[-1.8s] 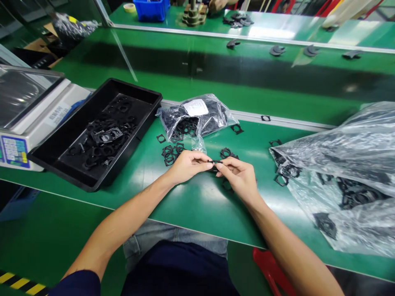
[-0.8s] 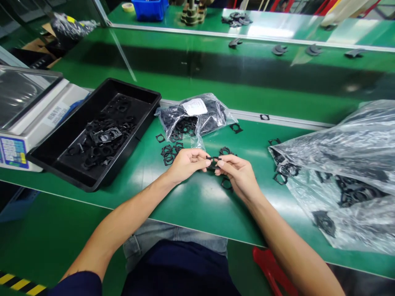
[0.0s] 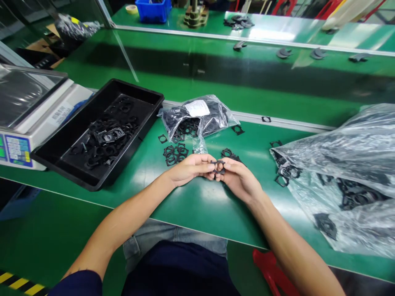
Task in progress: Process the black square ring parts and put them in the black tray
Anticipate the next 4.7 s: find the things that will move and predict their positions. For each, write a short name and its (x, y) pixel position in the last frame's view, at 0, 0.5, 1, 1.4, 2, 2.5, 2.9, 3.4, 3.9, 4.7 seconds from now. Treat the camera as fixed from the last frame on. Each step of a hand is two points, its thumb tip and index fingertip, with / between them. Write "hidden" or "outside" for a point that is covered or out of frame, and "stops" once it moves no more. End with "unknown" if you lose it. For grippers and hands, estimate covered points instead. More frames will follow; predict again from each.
black square ring part: (219, 166) (217, 161) (215, 162) (217, 163) (218, 164) (147, 130) (121, 135) hidden hidden hidden
black square ring part: hidden hidden hidden hidden hidden (231, 157) (230, 157) (238, 153) (221, 161) (216, 158)
left hand: (219, 165)/(217, 167) (218, 161)/(212, 158) (212, 162)/(208, 159) (214, 163)/(211, 160) (217, 164)/(213, 162) (146, 133)/(148, 128) (129, 134)/(131, 131) (182, 152)/(183, 153) (215, 158)/(216, 160) (210, 156)/(209, 157)
right hand: (221, 163)/(220, 166) (221, 165)/(216, 164) (217, 165)/(219, 159) (220, 163)/(220, 162) (224, 163)/(221, 164) (229, 155)/(228, 151) (223, 156)/(227, 154) (240, 148)/(243, 152) (221, 162)/(220, 156) (218, 159)/(218, 161)

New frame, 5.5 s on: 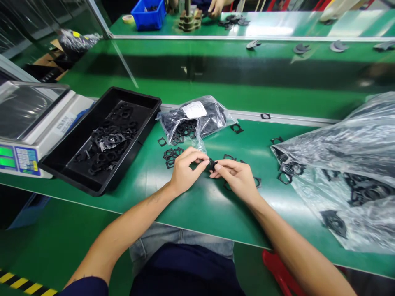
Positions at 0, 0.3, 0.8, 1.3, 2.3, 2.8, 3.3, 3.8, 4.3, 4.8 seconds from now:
left hand: (209, 159)/(209, 160) (209, 159)/(209, 161) (209, 160)/(209, 162) (210, 162)/(207, 160) (210, 164)/(211, 162) (210, 163)/(207, 166) (212, 165)/(207, 165) (213, 167)/(208, 167) (213, 165)/(207, 162) (212, 164)/(209, 163)

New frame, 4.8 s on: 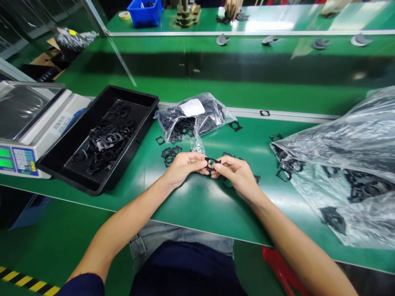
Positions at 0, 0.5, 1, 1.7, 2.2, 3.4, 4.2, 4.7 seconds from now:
left hand: (210, 161)/(207, 161) (211, 164)/(207, 163) (212, 162)/(206, 161) (212, 163)/(205, 157) (211, 160)/(206, 156) (211, 163)/(206, 160) (213, 171)/(210, 170) (212, 165)/(208, 165)

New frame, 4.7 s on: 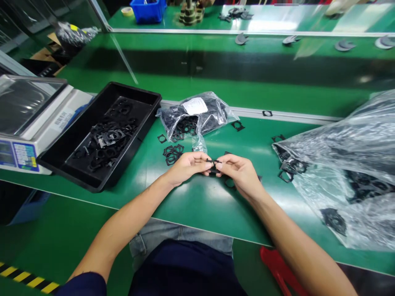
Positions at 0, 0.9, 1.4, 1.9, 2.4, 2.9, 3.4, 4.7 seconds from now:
black square ring part: (214, 167) (212, 162) (213, 162) (214, 163) (158, 153) (107, 141) hidden hidden
black square ring part: (238, 125) (238, 125) (238, 125) (238, 125) (238, 125) (239, 127) (210, 160) (218, 163)
left hand: (215, 165)/(211, 165) (211, 162)/(206, 158) (212, 164)/(207, 160) (211, 164)/(210, 163) (158, 155)/(160, 152) (103, 147)/(114, 143) (183, 158)/(186, 154) (212, 167)/(219, 159)
right hand: (214, 165)/(217, 164) (213, 164)/(216, 162) (213, 163)/(218, 164) (215, 161)/(216, 161) (230, 141)/(228, 140) (239, 130)/(242, 127) (214, 158)/(215, 160) (216, 162)/(214, 167)

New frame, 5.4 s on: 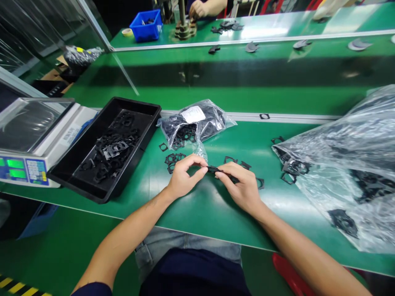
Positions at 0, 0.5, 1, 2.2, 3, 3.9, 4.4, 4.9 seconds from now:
left hand: (207, 166)/(205, 167) (207, 170)/(211, 170) (207, 167)/(207, 167) (212, 169)/(206, 167) (212, 172)/(210, 170) stops
right hand: (215, 172)/(211, 172) (217, 169)/(218, 177) (216, 172)/(216, 172) (213, 170)/(218, 169) (214, 171)/(220, 172) (214, 170)/(215, 172) (215, 169)/(214, 169) (215, 169)/(208, 165)

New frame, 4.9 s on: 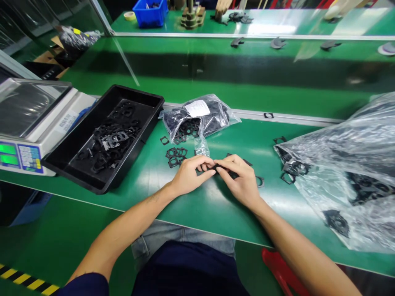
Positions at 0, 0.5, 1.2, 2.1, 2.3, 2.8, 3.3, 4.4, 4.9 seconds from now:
black square ring part: (214, 167) (212, 162) (213, 165) (213, 166) (213, 166) (212, 169) (211, 176) (212, 165) (212, 167)
left hand: (212, 169)/(214, 167) (214, 166)/(210, 160) (214, 164)/(211, 161) (214, 164)/(210, 161) (213, 165)/(211, 162) (213, 169)/(210, 167) (213, 179)/(211, 177) (213, 166)/(211, 163) (212, 166)/(209, 164)
right hand: (218, 166)/(211, 162) (214, 167)/(213, 168) (215, 167)/(215, 169) (216, 168)/(213, 172) (216, 168)/(214, 173) (214, 169)/(216, 172) (213, 173)/(215, 175) (214, 167)/(213, 165) (214, 170)/(215, 165)

